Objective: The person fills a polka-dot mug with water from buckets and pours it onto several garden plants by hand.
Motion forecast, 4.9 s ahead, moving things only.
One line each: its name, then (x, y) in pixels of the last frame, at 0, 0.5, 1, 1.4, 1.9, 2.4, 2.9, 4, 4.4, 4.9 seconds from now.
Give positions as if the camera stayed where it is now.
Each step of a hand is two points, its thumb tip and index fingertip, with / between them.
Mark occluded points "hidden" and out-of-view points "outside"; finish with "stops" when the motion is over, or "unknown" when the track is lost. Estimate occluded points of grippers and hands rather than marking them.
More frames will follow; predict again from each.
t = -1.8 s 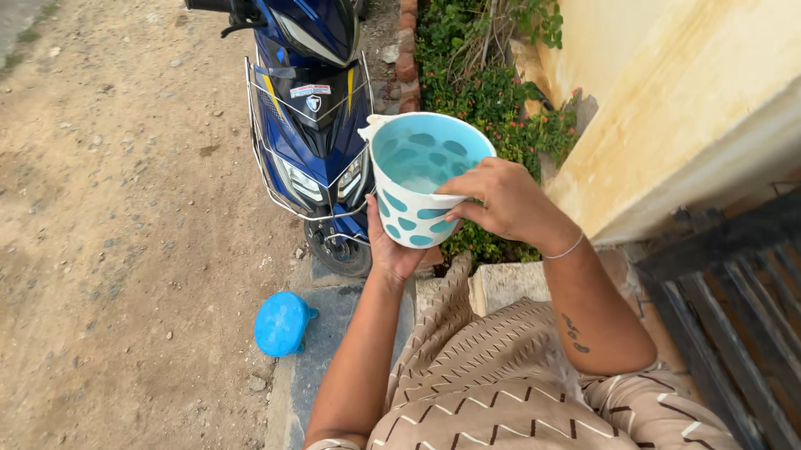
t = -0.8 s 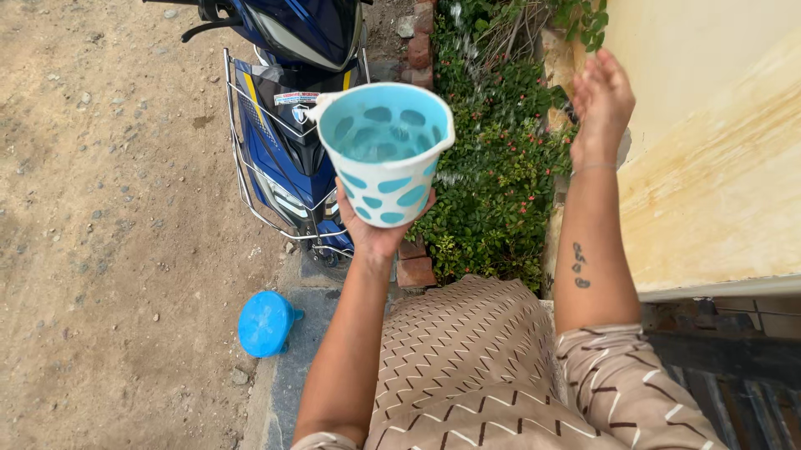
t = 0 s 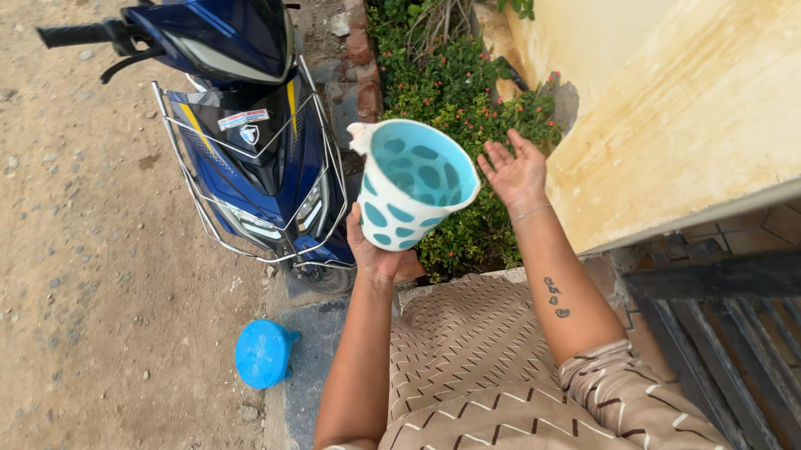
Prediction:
white and teal polka-dot mug: (413, 184) (379, 141) (349, 194) (346, 214) (342, 242) (357, 271) (396, 256) (433, 230) (448, 226) (468, 208)
left hand: (353, 205)/(380, 181) (340, 178)/(383, 144) (313, 230)/(348, 197) (311, 249)/(342, 218) (306, 273)/(336, 242) (319, 285)/(346, 264) (374, 261)/(394, 249) (415, 246)/(426, 227) (430, 246)/(438, 229) (445, 226)/(446, 213)
right hand: (517, 133)/(510, 125) (520, 42)/(525, 28) (494, 113)/(504, 83) (478, 145)/(482, 122) (452, 171)/(452, 155) (451, 202)/(451, 189) (487, 203)/(486, 194) (484, 149)/(482, 146) (465, 180)/(457, 177) (474, 167)/(465, 170)

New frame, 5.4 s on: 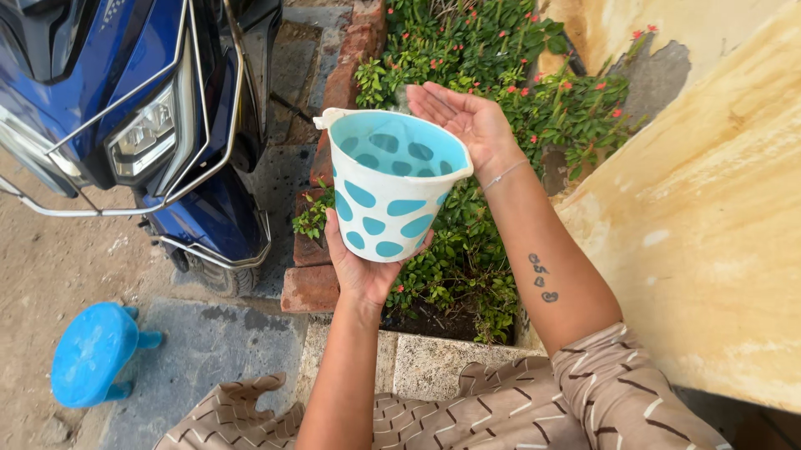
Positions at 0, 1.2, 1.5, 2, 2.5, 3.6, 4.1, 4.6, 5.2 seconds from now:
white and teal polka-dot mug: (393, 184) (377, 228) (333, 258) (264, 267) (267, 293) (333, 262) (345, 270) (353, 258) (366, 247)
left hand: (326, 213)/(370, 187) (339, 250)/(390, 231) (303, 280)/(356, 254) (219, 299)/(281, 260) (229, 327)/(277, 289) (268, 274)/(314, 252) (286, 279)/(327, 265) (290, 270)/(332, 252) (321, 280)/(347, 251)
right hand: (450, 97)/(425, 92) (471, 138)/(461, 135) (480, 142)/(474, 131) (426, 168)/(428, 146) (429, 202)/(432, 182) (421, 207)/(417, 191) (423, 212)/(410, 208) (428, 206)/(412, 201) (446, 203)/(431, 197)

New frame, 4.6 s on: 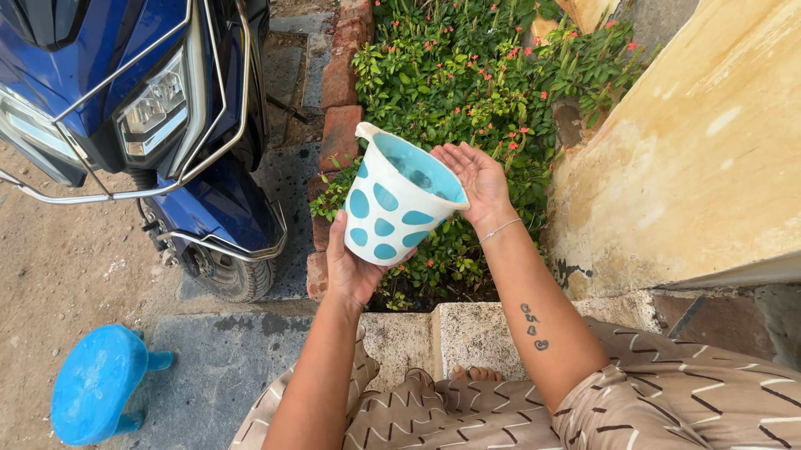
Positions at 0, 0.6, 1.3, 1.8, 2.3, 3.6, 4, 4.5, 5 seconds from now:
white and teal polka-dot mug: (400, 198) (412, 184) (406, 183) (394, 176) (372, 172) (382, 166) (378, 167) (390, 176) (380, 177)
left hand: (338, 211)/(374, 199) (374, 215)/(387, 200) (356, 212)/(380, 197) (335, 209)/(376, 191) (322, 207)/(349, 188) (317, 199)/(368, 179) (312, 199)/(354, 177) (337, 202)/(368, 188) (324, 208)/(344, 187)
right hand: (465, 145)/(445, 146) (485, 138)/(465, 138) (488, 138)/(473, 152) (508, 135)/(494, 130) (479, 163)/(484, 182) (498, 70)/(451, 77) (470, 97)/(448, 111) (454, 124)/(439, 132) (446, 124)/(429, 127)

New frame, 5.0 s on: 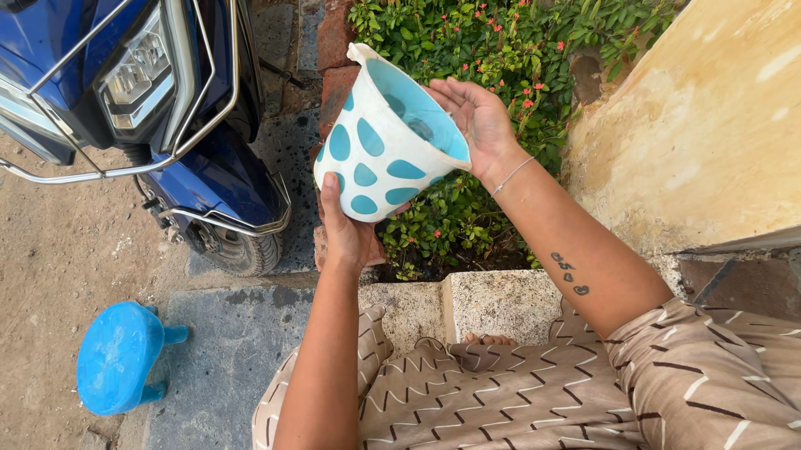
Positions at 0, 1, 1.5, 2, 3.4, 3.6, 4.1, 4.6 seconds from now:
white and teal polka-dot mug: (386, 143) (391, 137) (392, 136) (388, 137) (407, 132) (401, 134) (387, 138) (385, 140)
left hand: (327, 178)/(346, 155) (338, 174)/(346, 155) (340, 179)/(345, 155) (335, 182)/(339, 159) (368, 175)/(338, 155) (351, 175)/(345, 158) (330, 179)/(352, 157) (333, 183)/(339, 162)
right hand: (456, 80)/(437, 85) (468, 82)/(446, 92) (478, 75)/(454, 86) (476, 82)/(461, 96) (488, 88)/(478, 104) (488, 83)/(461, 99) (487, 87)/(459, 104) (480, 83)/(441, 97)

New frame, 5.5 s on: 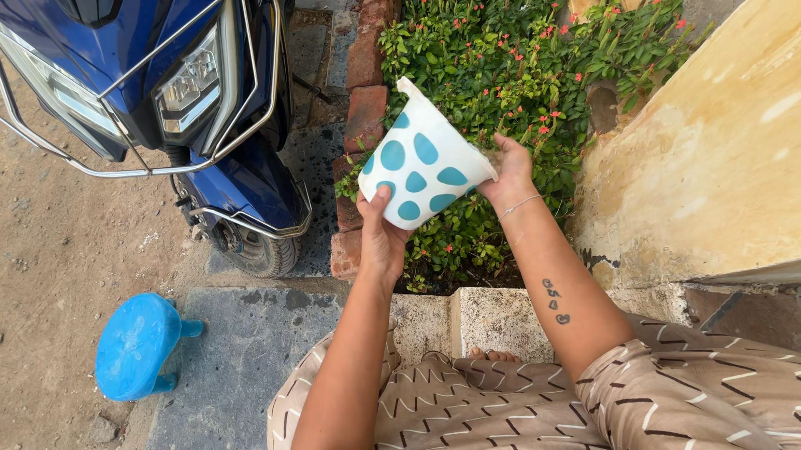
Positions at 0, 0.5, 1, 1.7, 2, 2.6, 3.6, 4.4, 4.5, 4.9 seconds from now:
white and teal polka-dot mug: (421, 160) (372, 153) (426, 159) (409, 149) (429, 156) (389, 146) (389, 144) (373, 142) (359, 144) (394, 143)
left hand: (384, 188)/(372, 175) (320, 191)/(368, 165) (387, 187)/(375, 174) (378, 182)/(356, 169) (390, 183)/(380, 172) (343, 181)/(370, 161) (336, 182)/(374, 163) (311, 189)/(359, 161) (305, 194)/(352, 164) (345, 182)/(363, 163)
right hand: (496, 131)/(471, 148) (511, 112)/(487, 111) (506, 133)/(481, 143) (498, 139)/(487, 146) (516, 125)/(500, 138) (499, 135)/(484, 134) (508, 136)/(501, 144) (504, 114)/(488, 94) (505, 122)/(493, 106) (500, 144)/(487, 144)

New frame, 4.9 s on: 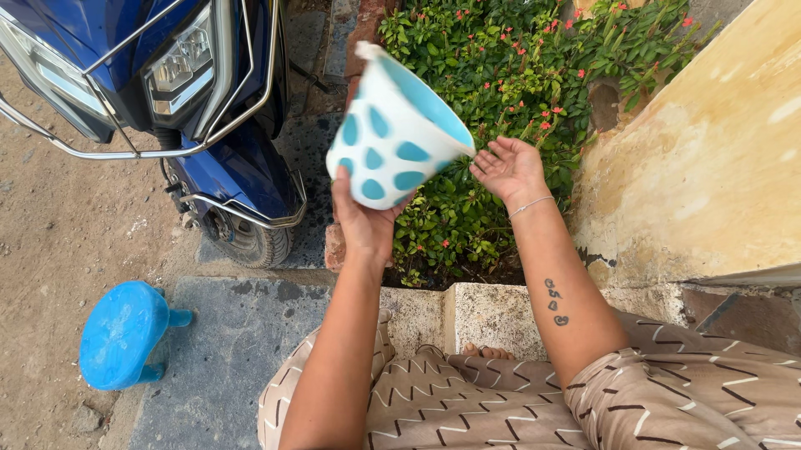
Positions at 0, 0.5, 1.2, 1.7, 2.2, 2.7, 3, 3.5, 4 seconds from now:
white and teal polka-dot mug: (394, 132) (393, 133) (397, 130) (395, 139) (339, 138) (438, 163) (378, 141) (352, 142) (420, 150)
left hand: (343, 170)/(362, 152) (328, 175)/(367, 152) (343, 167)/(365, 151) (334, 175)/(364, 156) (293, 184)/(345, 153) (397, 176)/(363, 140) (315, 178)/(345, 160) (300, 186)/(342, 159) (386, 171)/(346, 139)
right hand: (501, 138)/(487, 138) (523, 92)/(492, 74) (504, 131)/(490, 127) (506, 109)/(472, 105) (489, 129)/(472, 118) (472, 137)/(446, 132) (487, 144)/(473, 137) (494, 131)/(479, 128) (476, 155)/(455, 145)

